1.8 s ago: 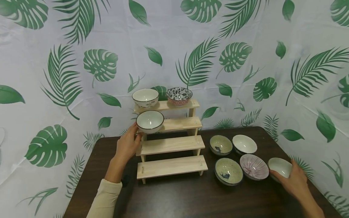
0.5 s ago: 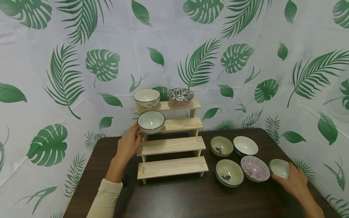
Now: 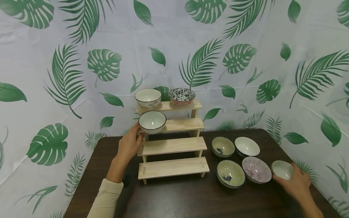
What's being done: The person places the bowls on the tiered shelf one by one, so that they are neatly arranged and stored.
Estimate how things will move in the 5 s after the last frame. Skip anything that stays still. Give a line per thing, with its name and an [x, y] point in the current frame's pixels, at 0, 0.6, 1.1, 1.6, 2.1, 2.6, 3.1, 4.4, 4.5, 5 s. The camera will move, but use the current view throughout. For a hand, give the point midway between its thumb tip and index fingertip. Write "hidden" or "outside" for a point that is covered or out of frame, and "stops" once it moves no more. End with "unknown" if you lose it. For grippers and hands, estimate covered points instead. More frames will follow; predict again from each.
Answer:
white bowl with dark rim: [284, 171] [292, 170] [286, 166] [278, 161] [268, 156] [261, 153] [253, 148] [232, 138] [230, 137] [222, 137]
right hand: [286, 169] [295, 167] [289, 162] [280, 157] [270, 153] [262, 149] [254, 143] [234, 134] [231, 133] [222, 133]

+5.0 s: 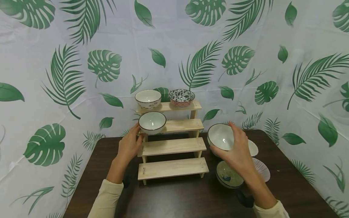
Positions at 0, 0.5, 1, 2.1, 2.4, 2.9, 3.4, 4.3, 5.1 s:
white bowl with dark rim: [221, 137] [214, 136] [207, 134] [193, 125] [192, 124] [188, 124] [185, 123] [183, 121] [182, 119]
right hand: [222, 133] [214, 133] [208, 131] [194, 121] [192, 121] [188, 120] [185, 119] [184, 118] [183, 117]

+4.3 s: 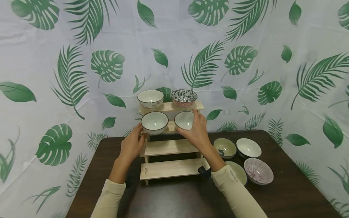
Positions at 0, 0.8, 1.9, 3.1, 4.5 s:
right hand: [186, 119] [185, 118] [194, 128] [210, 141] [232, 152]

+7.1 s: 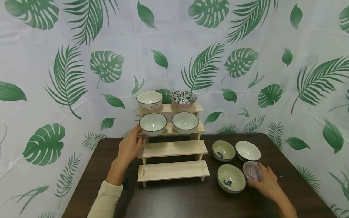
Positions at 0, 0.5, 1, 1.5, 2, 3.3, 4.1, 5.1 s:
purple striped bowl: [254, 172] [255, 174] [259, 167] [251, 163] [246, 163] [219, 157] [195, 157] [184, 157]
right hand: [255, 171] [258, 171] [261, 165] [254, 160] [246, 159] [222, 153] [200, 154] [188, 154]

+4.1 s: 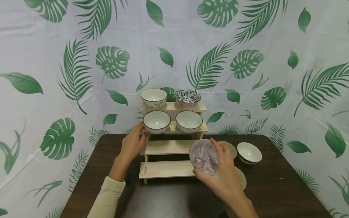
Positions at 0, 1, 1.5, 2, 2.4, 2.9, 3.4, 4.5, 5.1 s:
purple striped bowl: [204, 156] [193, 155] [188, 155] [183, 154] [179, 154] [174, 153] [169, 151] [159, 148] [157, 145]
right hand: [204, 154] [193, 153] [187, 152] [182, 151] [178, 151] [174, 150] [169, 148] [160, 146] [157, 146]

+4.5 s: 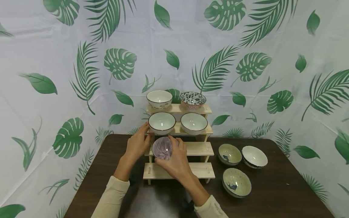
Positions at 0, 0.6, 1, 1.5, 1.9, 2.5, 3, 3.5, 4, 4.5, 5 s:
right hand: [164, 146] [162, 147] [160, 146] [160, 146] [163, 147] [170, 154] [183, 157] [203, 159] [217, 161] [223, 164] [228, 168]

